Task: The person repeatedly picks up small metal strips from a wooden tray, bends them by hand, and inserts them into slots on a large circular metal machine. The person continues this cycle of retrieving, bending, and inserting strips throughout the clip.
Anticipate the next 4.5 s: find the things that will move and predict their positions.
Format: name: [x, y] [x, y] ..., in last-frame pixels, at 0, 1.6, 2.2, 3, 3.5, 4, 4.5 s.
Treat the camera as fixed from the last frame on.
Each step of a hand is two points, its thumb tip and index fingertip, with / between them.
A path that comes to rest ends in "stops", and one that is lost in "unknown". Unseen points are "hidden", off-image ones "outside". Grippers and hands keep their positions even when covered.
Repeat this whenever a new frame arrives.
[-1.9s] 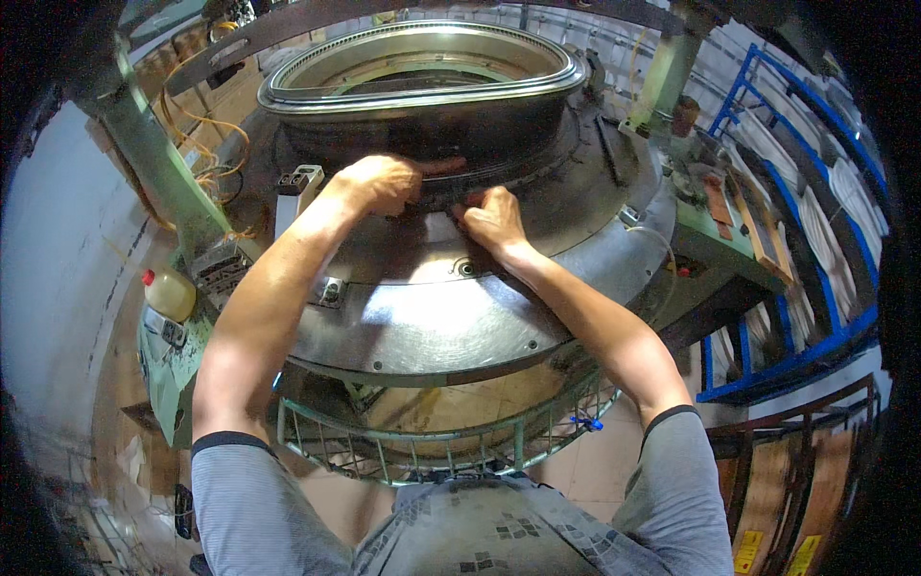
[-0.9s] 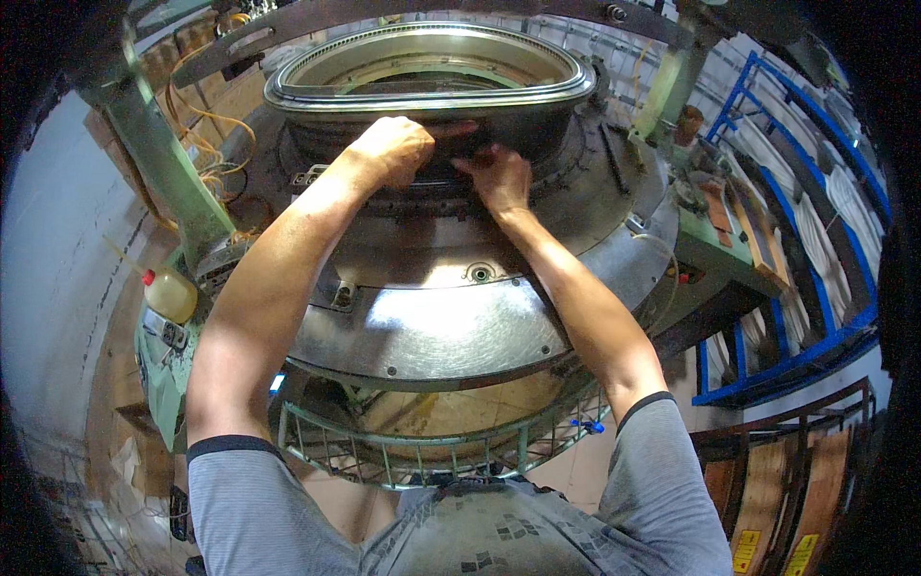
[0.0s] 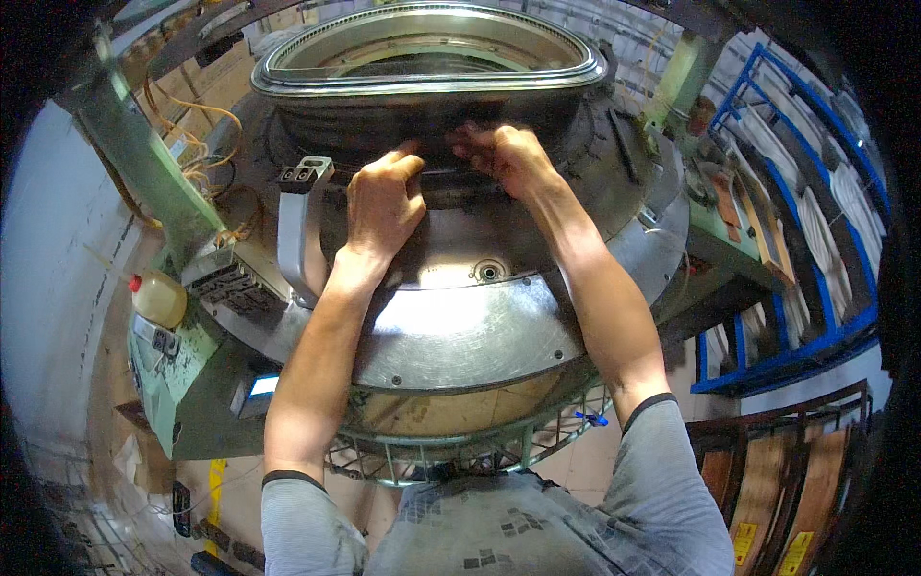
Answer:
blue air blow gun: [594, 419] [594, 419] [594, 419] [629, 410] [609, 226] [591, 421] [590, 424]
left hand: [409, 181]/[418, 165] [395, 187]/[394, 164] [560, 234]/[560, 202] [491, 479]/[487, 468] [465, 503]/[459, 495] [480, 486]/[470, 473] [726, 346]/[735, 333]
right hand: [467, 126]/[458, 132] [528, 188]/[538, 191] [601, 414]/[611, 393] [622, 410]/[623, 406] [585, 239]/[598, 257] [579, 427]/[587, 412] [752, 328]/[748, 323]

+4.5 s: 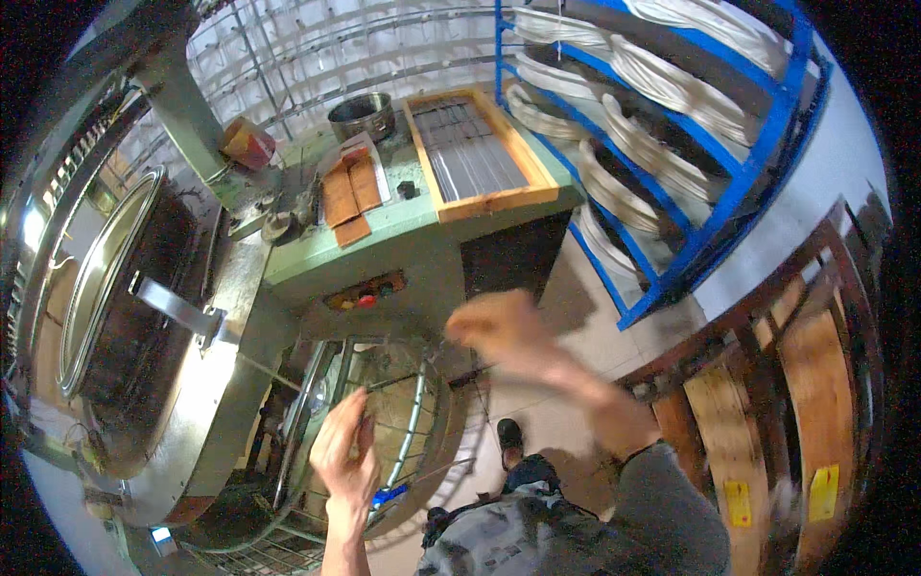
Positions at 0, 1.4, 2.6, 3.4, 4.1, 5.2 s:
bunch of thin metal strips: hidden hidden [457, 155] [472, 168] [345, 500] [239, 533]
left hand: [364, 420]/[361, 399] [386, 201]/[374, 182] [434, 172]/[407, 163] [482, 176]/[458, 169] [365, 509]/[348, 492] [239, 539]/[237, 523]
right hand: [460, 338]/[456, 331] [487, 158]/[477, 157] [468, 148]/[465, 149] [452, 149]/[437, 146] [319, 492]/[322, 486] [221, 517]/[234, 522]

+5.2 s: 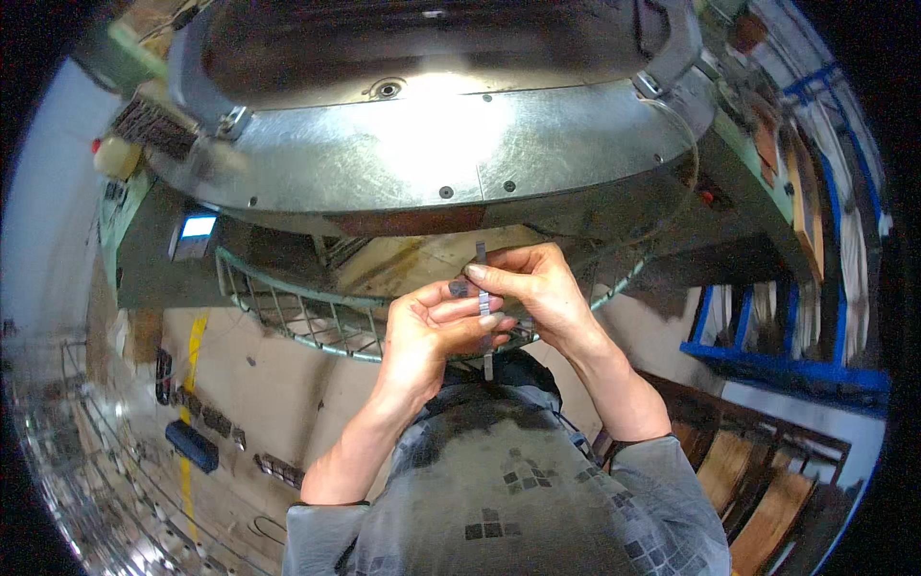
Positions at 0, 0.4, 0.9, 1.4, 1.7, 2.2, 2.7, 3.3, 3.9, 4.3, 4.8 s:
bunch of thin metal strips: [484, 305] [500, 286] [515, 338] [515, 356] [508, 353] [481, 342] [486, 281] outside outside outside outside
left hand: [490, 318]/[483, 289] [507, 289]/[501, 260] [517, 352]/[512, 318] [521, 363]/[515, 329] [513, 364]/[506, 329] [486, 362]/[476, 330] [471, 282]/[450, 255] outside outside [413, 14]/outside [411, 25]/outside
right hand: [475, 269]/[472, 283] [492, 250]/[482, 243] [507, 300]/[498, 298] [507, 315]/[496, 308] [508, 302]/[490, 292] [503, 317]/[489, 296] [489, 298]/[482, 270] [398, 5]/[399, 13] [414, 5]/[418, 20] outside/[444, 0] outside

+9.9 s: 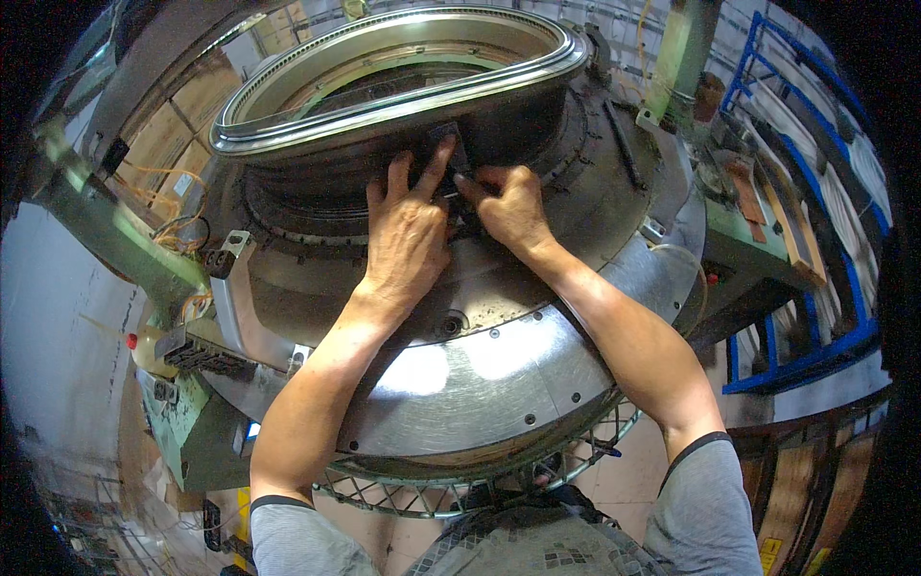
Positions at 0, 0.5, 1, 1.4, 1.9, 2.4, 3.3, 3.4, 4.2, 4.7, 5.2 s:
bunch of thin metal strips: [456, 158] [457, 157] [458, 158] [458, 157] [458, 157] [458, 160] [454, 175] [454, 179] [454, 165] [452, 152] [443, 154]
left hand: [432, 228]/[438, 206] [426, 230]/[435, 207] [426, 224]/[432, 208] [425, 223]/[432, 203] [427, 228]/[438, 206] [425, 212]/[433, 199] [385, 215]/[446, 148] [386, 219]/[447, 156] [378, 198]/[380, 197] [382, 189]/[384, 187] [401, 204]/[415, 178]
right hand: [460, 181]/[465, 182] [458, 180]/[466, 180] [458, 177]/[467, 181] [465, 184]/[466, 180] [471, 191]/[466, 178] [468, 187]/[477, 186] [464, 215]/[470, 217] [467, 220]/[471, 221] [456, 197]/[461, 200] [445, 153]/[485, 155] [442, 159]/[453, 157]

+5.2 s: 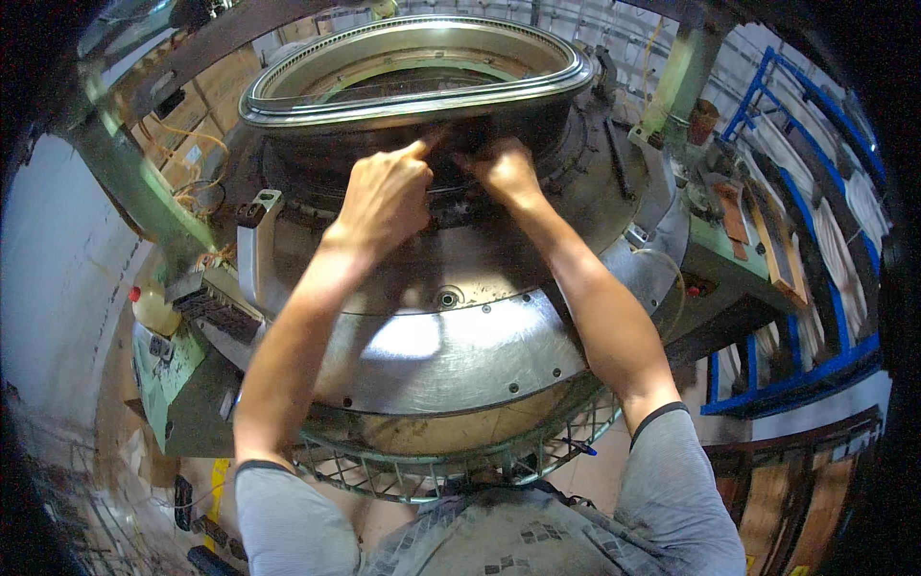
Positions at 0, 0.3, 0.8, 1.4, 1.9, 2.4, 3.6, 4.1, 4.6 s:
left hand: [414, 188]/[429, 167] [419, 201]/[404, 199] [426, 210]/[410, 205] [414, 205]/[402, 198] [429, 213]/[441, 184] [556, 257]/[547, 210] [780, 259]/[775, 236] [775, 255]/[763, 228] [773, 256]/[760, 228]
right hand: [454, 154]/[463, 154] [459, 142]/[445, 138] [469, 134]/[458, 131] [481, 173]/[500, 165] [496, 137]/[490, 128] [672, 359]/[690, 329] [789, 243]/[786, 248] [780, 243]/[776, 244] [775, 239]/[775, 239]

